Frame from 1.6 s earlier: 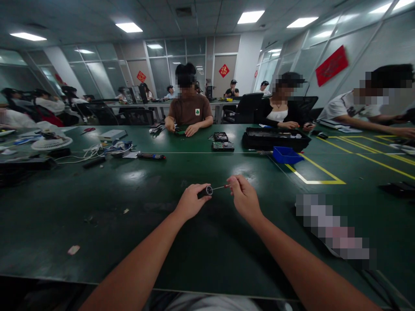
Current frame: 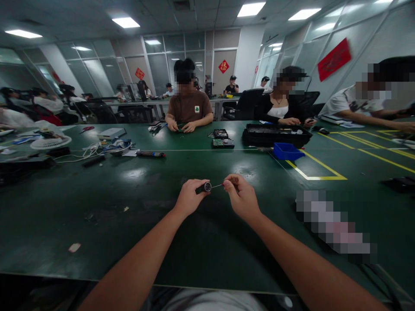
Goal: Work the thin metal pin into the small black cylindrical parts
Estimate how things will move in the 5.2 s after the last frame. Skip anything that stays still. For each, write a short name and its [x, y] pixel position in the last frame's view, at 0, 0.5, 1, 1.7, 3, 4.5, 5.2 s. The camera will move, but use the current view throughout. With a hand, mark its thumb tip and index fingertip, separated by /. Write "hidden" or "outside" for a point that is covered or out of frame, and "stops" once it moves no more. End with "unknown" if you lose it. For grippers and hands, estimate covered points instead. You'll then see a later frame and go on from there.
thin metal pin tool with red handle: [222, 185] [222, 183] [222, 183] [225, 184] [229, 179] [228, 185] [227, 187]
small black cylinder with silver rim: [204, 187] [203, 188] [204, 188] [205, 189] [218, 206] hidden hidden
left hand: [208, 192]/[210, 181] [207, 192]/[210, 181] [208, 192]/[210, 181] [208, 195]/[210, 184] [223, 209]/[221, 204] unknown
right hand: [226, 181]/[224, 182] [226, 180]/[224, 181] [228, 178]/[226, 180] [231, 178]/[229, 181] [236, 174]/[234, 176] [236, 176]/[233, 181] [234, 179]/[231, 183]

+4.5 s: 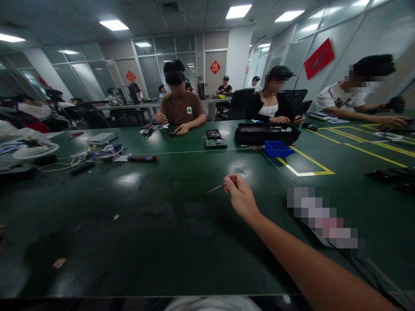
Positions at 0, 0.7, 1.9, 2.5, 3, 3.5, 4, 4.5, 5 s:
small black cylinder with silver rim: hidden hidden [114, 193] [197, 192] [198, 195] stops
right hand: [226, 178]/[225, 182] [225, 180]/[223, 185] [222, 185]/[218, 185] [229, 182]/[225, 183] [224, 184]/[222, 183] [221, 188]/[219, 188] [222, 186]/[217, 183] [221, 186]/[215, 186] [221, 184]/[216, 188]

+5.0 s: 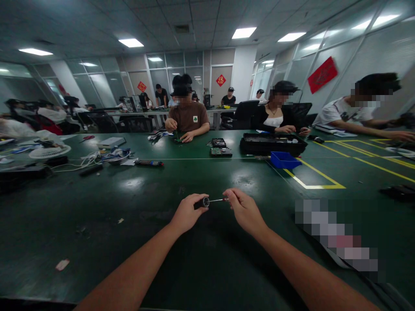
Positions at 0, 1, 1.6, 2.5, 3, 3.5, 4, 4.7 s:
right hand: [227, 192]/[222, 195] [233, 187]/[230, 190] [225, 196]/[223, 197] [232, 187]/[229, 191] [232, 187]/[229, 190] [229, 193]/[226, 193] stops

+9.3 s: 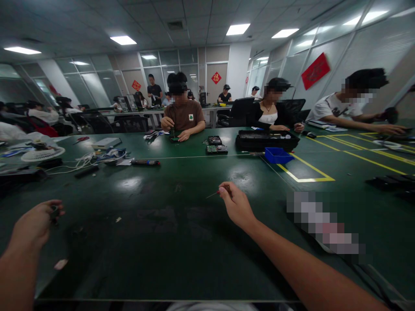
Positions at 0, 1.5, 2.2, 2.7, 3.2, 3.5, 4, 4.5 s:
right hand: [221, 189]/[218, 190] [232, 183]/[228, 185] [226, 185]/[224, 185] [229, 182]/[227, 185] [224, 187]/[225, 193] [224, 188]/[220, 193] [224, 187]/[219, 189] [224, 188]/[223, 187]

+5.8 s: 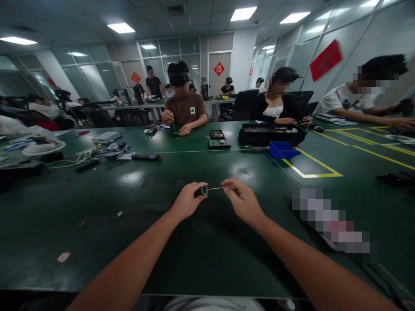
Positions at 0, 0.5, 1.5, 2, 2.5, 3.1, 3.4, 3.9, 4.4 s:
right hand: [225, 186]/[221, 187] [226, 184]/[221, 185] [231, 178]/[228, 182] [226, 184]/[223, 188] [229, 182]/[225, 182] [235, 176]/[232, 180] [232, 179]/[228, 183] [229, 181]/[227, 185] [233, 178]/[230, 182]

